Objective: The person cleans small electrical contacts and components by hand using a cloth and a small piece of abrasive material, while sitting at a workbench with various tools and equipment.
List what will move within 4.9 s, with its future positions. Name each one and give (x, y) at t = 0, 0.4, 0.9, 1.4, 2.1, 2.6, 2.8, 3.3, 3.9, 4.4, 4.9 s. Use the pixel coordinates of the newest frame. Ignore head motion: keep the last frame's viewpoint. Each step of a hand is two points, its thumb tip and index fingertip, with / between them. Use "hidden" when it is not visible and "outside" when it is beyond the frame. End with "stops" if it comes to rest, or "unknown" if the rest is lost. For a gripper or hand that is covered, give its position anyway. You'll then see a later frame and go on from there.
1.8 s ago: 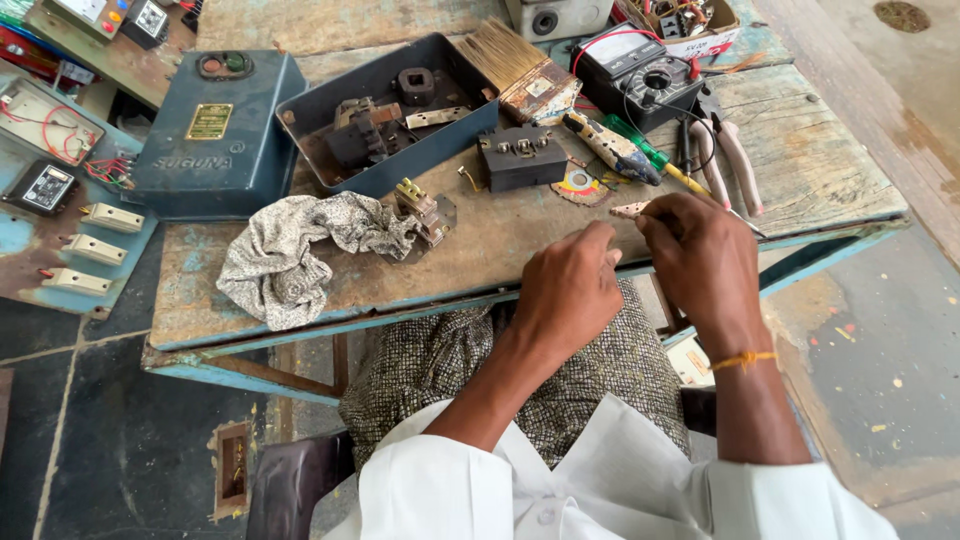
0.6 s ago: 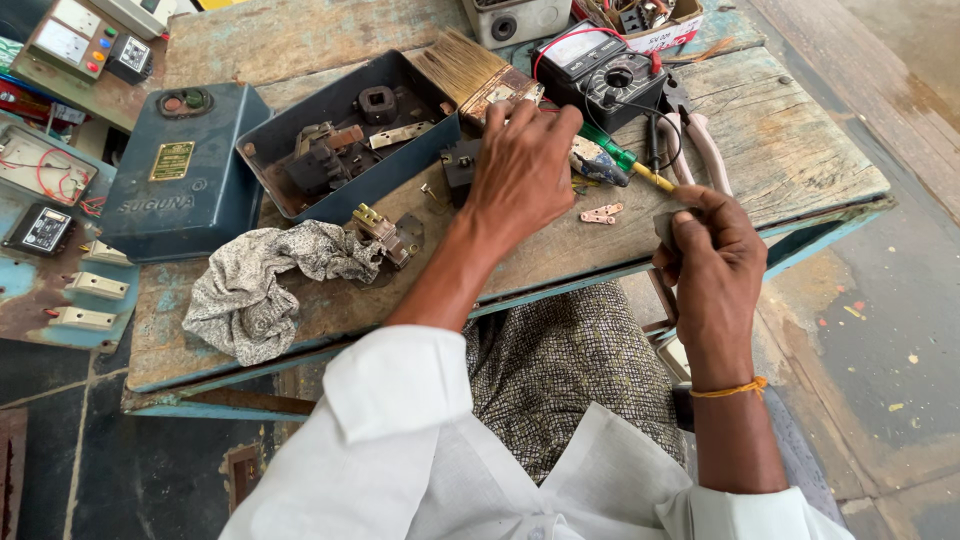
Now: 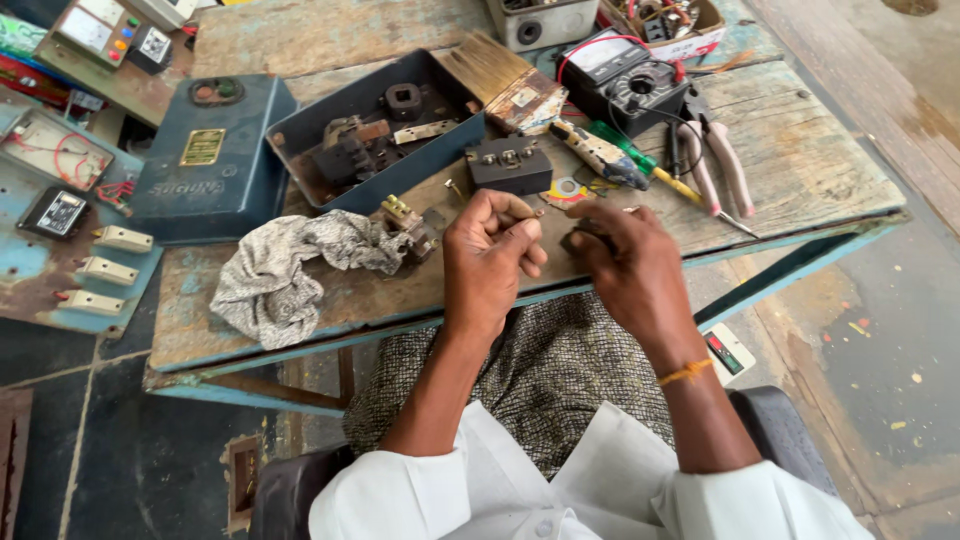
patterned grey-white cloth rag: (288, 273) (288, 273) (326, 247) (441, 247) (505, 269) (526, 277) (512, 265) (578, 271) (570, 350) (575, 325) (577, 357)
dark abrasive disc fragment: (582, 240) (516, 243) (510, 252) stops
small copper contact strip: (535, 214) (500, 236) (263, 246) hidden hidden (473, 274) (484, 280) (515, 294) (532, 303) (519, 301) (504, 298)
left hand: (536, 223)/(530, 216) (496, 246)/(496, 234) (265, 255)/(263, 233) (371, 267)/(372, 230) (456, 299)/(425, 252) (459, 292)/(444, 256) (466, 287)/(465, 252) (504, 304)/(499, 256) (518, 320)/(507, 270) (520, 354)/(517, 307) (489, 316)/(494, 266)
right hand: (581, 245)/(581, 210) (526, 225)/(525, 212) (355, 254)/(350, 237) (409, 274)/(420, 250) (480, 281)/(502, 262) (527, 278)/(513, 250) (492, 284)/(509, 269) (609, 254)/(598, 232) (609, 249)/(598, 247) (591, 243)/(576, 252) (617, 309)/(590, 287)

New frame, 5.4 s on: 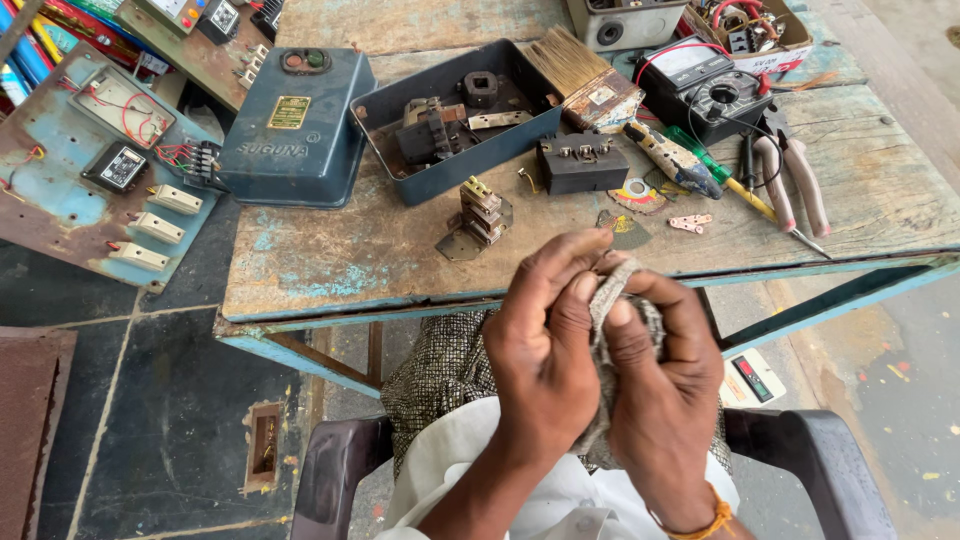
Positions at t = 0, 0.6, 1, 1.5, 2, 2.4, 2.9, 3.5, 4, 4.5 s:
patterned grey-white cloth rag: (609, 322) (612, 335) (613, 357) (625, 293) (618, 312) (667, 326) (630, 285) (646, 347) (634, 372) (600, 313)
left hand: (581, 275)/(591, 234) (585, 289)/(608, 235) (598, 261)/(592, 265) (623, 290)/(602, 308) (598, 279)/(595, 293) (603, 288)/(600, 299) (619, 301)/(611, 305) (594, 294)/(594, 292) (601, 294)/(598, 289) (548, 271)/(551, 282)
right hand: (619, 311)/(624, 282) (626, 291)/(613, 261) (611, 305)/(601, 287) (637, 265)/(619, 287) (629, 271)/(621, 280) (749, 223)/(712, 258) (643, 276)/(623, 286) (697, 256)/(655, 273) (670, 253)/(647, 281) (569, 286)/(595, 299)

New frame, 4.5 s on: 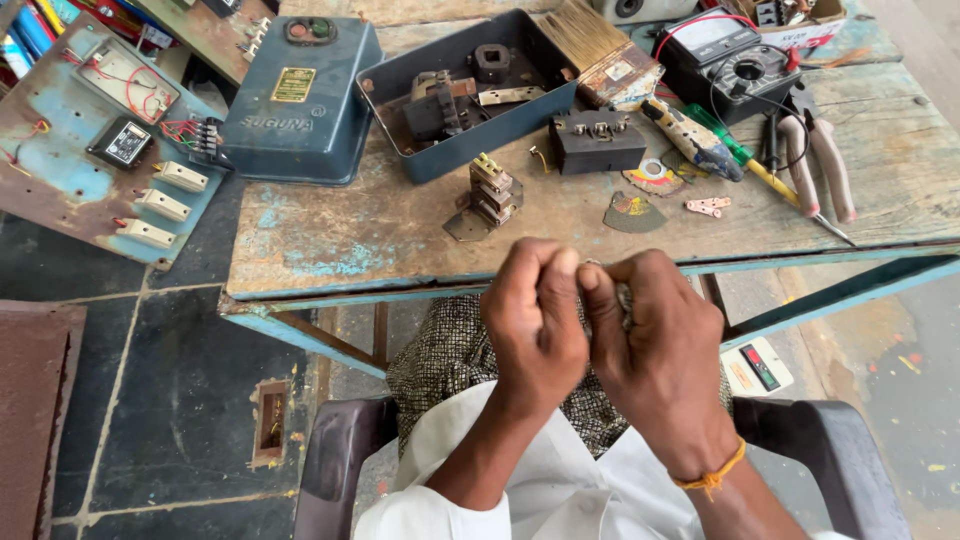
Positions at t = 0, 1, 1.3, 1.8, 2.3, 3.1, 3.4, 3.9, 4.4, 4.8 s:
patterned grey-white cloth rag: (618, 300) (626, 330) (648, 333) (635, 312) (639, 323) (623, 313) (625, 300) (621, 301) (562, 248) (635, 316)
small copper contact strip: hidden hidden (563, 242) (592, 253) (623, 264) (608, 250) (612, 258) (618, 270) (603, 264) (591, 259)
left hand: (565, 256)/(568, 267) (553, 242)/(572, 261) (578, 248)/(580, 251) (599, 269)/(607, 206) (605, 259)/(609, 291) (598, 269)/(596, 281) (610, 281)/(609, 286) (612, 280)/(604, 284) (552, 252)/(557, 278) (571, 252)/(558, 266)
right hand: (587, 272)/(612, 286) (631, 268)/(646, 301) (690, 239)/(686, 232) (612, 253)/(631, 260) (680, 235)/(672, 240) (634, 252)/(637, 240) (628, 222)/(619, 250) (634, 217)/(617, 236) (564, 262)/(561, 223) (687, 208)/(669, 198)

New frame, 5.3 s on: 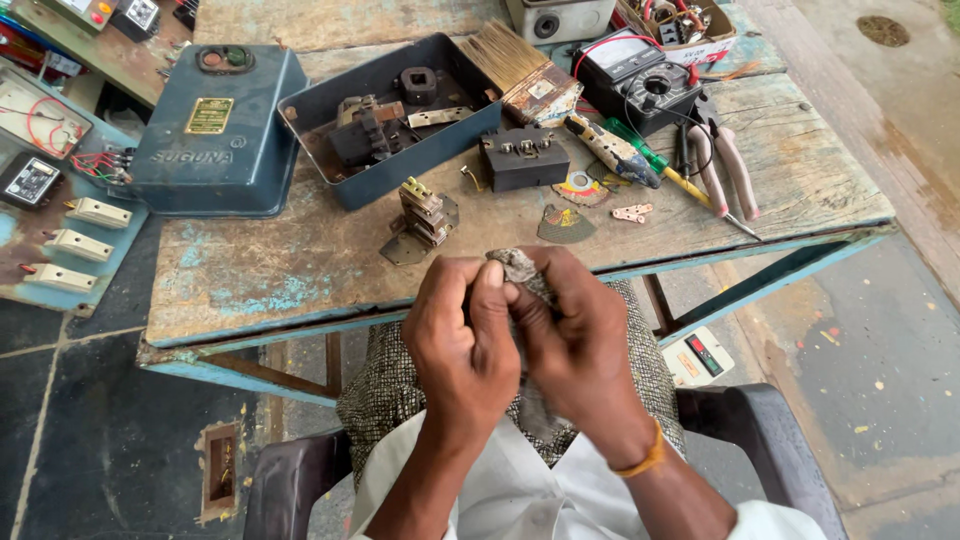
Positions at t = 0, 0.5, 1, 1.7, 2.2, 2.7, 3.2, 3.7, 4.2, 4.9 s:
patterned grey-white cloth rag: (521, 285) (559, 315) (515, 327) (557, 310) (545, 301) (286, 162) (321, 243) stops
dark abrasive disc fragment: (564, 224) (564, 224) (564, 224) (564, 224) (564, 224) (564, 224) (564, 224) (553, 218) (552, 242) (583, 238)
small copper contact strip: (502, 273) (487, 275) hidden hidden (521, 288) (178, 227) (316, 211) (540, 261) (529, 265) (560, 276)
left hand: (493, 267)/(496, 283) (462, 253)/(480, 271) (498, 262)/(503, 271) (525, 275)/(529, 253) (520, 297)/(529, 258) (208, 257)/(205, 249) (313, 231)/(319, 223) (532, 271)/(545, 268) (517, 274)/(541, 253) (557, 281)/(580, 262)
right hand: (508, 289)/(514, 266) (598, 250)/(585, 233) (506, 303)/(508, 246) (586, 258)/(584, 227) (571, 252)/(570, 238) (346, 112)/(325, 76) (384, 283)/(372, 235) (562, 245)/(576, 211) (567, 246)/(589, 221) (608, 238)/(598, 225)

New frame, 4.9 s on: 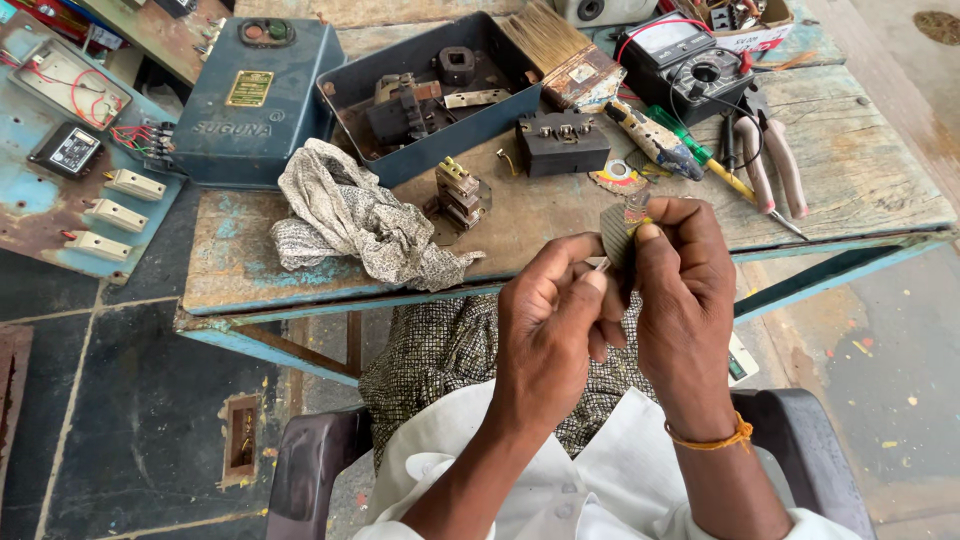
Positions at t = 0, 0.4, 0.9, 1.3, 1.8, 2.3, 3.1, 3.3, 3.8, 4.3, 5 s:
dark abrasive disc fragment: (626, 228) (670, 243) (639, 241) (632, 246) (632, 254) (725, 257) (654, 291) (650, 282) (638, 298) (702, 295) (628, 285)
small copper contact strip: (600, 267) (601, 254) (613, 276) (617, 288) (614, 285) (626, 283) hidden hidden hidden (592, 301) hidden
left hand: (596, 271)/(621, 253) (593, 272)/(617, 226) (625, 288)/(625, 254) (620, 304)/(624, 253) (613, 283)/(614, 292) (595, 272)/(601, 296) (607, 280)/(611, 308) (606, 280)/(608, 309) (592, 272)/(596, 303) (569, 267)/(577, 298) (584, 280)/(587, 308)
right hand: (652, 230)/(641, 216) (707, 251)/(702, 207) (635, 292)/(622, 276) (624, 302)/(624, 287) (626, 296)/(635, 287) (704, 290)/(787, 223) (646, 269)/(676, 261) (652, 258)/(677, 249) (629, 273)/(655, 269) (714, 278)/(729, 276) (637, 266)/(647, 263)

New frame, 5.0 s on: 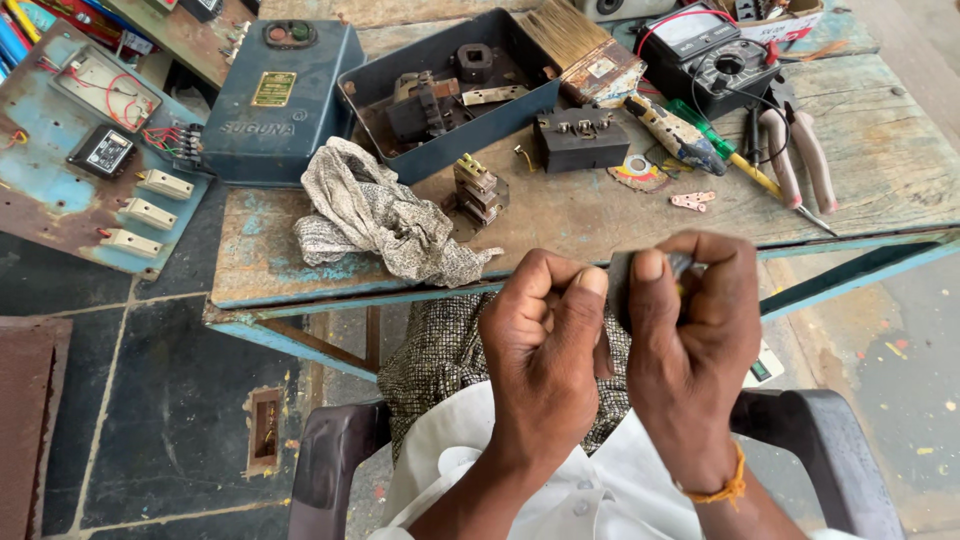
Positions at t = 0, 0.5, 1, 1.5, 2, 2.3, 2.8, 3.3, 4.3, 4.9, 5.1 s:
dark abrasive disc fragment: (642, 282) (647, 280) (634, 307) (644, 305) (644, 282) (640, 281) (636, 293) (691, 288) (655, 321) (703, 282) (683, 286)
small copper contact strip: hidden hidden hidden hidden hidden hidden hidden (616, 306) (610, 287) (629, 276) (636, 281)
left hand: (596, 276)/(599, 305) (598, 282)/(597, 309) (585, 278)/(589, 307) (596, 286)/(597, 312) (597, 282)/(597, 315) (592, 280)/(592, 310) (588, 284)/(588, 312) (592, 277)/(595, 307) (582, 274)/(580, 293) (621, 280)/(635, 269) (631, 282)/(643, 275)
right hand: (651, 262)/(661, 260) (656, 260)/(664, 260) (632, 284)/(650, 274) (649, 280)/(662, 275) (654, 263)/(665, 260) (650, 262)/(659, 258) (646, 271)/(653, 271) (717, 257)/(720, 259) (635, 301)/(625, 295) (688, 292)/(737, 220) (661, 292)/(691, 240)

